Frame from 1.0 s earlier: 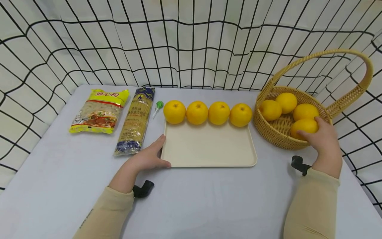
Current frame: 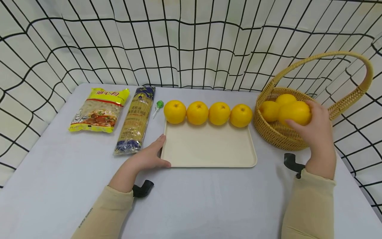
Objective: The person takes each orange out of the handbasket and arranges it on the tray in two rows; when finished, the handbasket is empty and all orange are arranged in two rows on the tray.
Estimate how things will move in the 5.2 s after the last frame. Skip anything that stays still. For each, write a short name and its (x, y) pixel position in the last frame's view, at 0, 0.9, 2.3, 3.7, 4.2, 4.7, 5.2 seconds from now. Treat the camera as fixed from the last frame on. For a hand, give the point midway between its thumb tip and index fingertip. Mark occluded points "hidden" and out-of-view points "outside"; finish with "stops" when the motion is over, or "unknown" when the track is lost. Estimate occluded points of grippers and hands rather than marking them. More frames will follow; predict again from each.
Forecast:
orange: (295, 114) (235, 114) (175, 129) stops
right hand: (289, 108) (228, 111) (170, 127) (230, 100) (267, 99) (263, 103) (261, 107)

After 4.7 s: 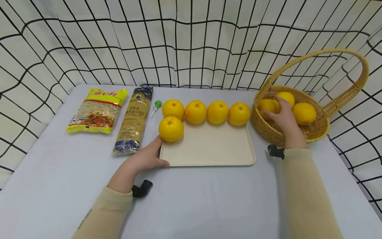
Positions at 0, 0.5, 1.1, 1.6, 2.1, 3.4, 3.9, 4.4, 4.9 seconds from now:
orange: (268, 109) (269, 109) (269, 108) (275, 102) (284, 99) (222, 110) (211, 114) (201, 121) (195, 128)
right hand: (261, 102) (259, 106) (262, 105) (270, 100) (277, 97) (217, 105) (205, 113) (195, 121) (189, 127)

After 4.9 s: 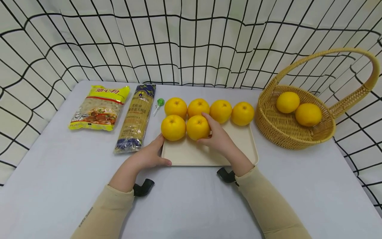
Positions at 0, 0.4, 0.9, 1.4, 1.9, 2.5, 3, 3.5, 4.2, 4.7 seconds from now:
right hand: (192, 126) (193, 126) (194, 126) (194, 128) (195, 127) (203, 120) (273, 101) (292, 106) (294, 108) (294, 110)

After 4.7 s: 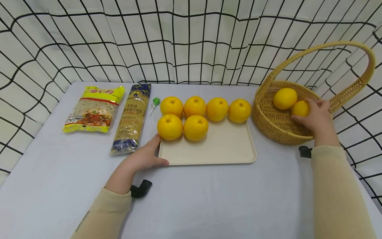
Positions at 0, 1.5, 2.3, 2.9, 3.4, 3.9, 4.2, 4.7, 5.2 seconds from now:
orange: (304, 110) (289, 104) (245, 114) (225, 124) (221, 127) stops
right hand: (291, 105) (279, 100) (237, 108) (216, 121) (213, 125) (212, 126) (213, 125) (213, 125) (232, 111)

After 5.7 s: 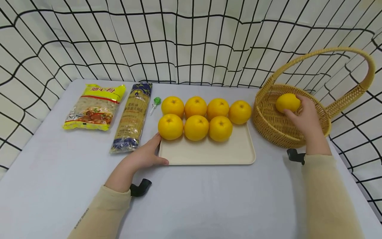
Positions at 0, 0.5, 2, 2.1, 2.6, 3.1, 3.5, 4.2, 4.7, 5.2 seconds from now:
orange: (288, 104) (287, 104) (283, 107) (282, 107) (281, 109) (286, 106) (290, 104) (267, 113) (254, 120) (249, 125)
right hand: (282, 101) (277, 102) (273, 105) (272, 106) (272, 108) (278, 104) (285, 102) (263, 112) (247, 120) (241, 121)

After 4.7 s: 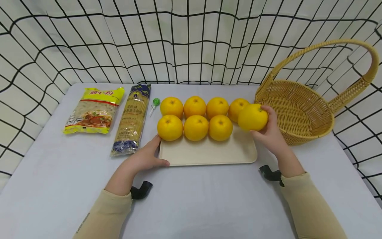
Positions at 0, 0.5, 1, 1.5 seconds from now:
orange: (252, 118) (248, 124) (245, 128) (244, 129)
right hand: (247, 118) (241, 120) (237, 126) (237, 126)

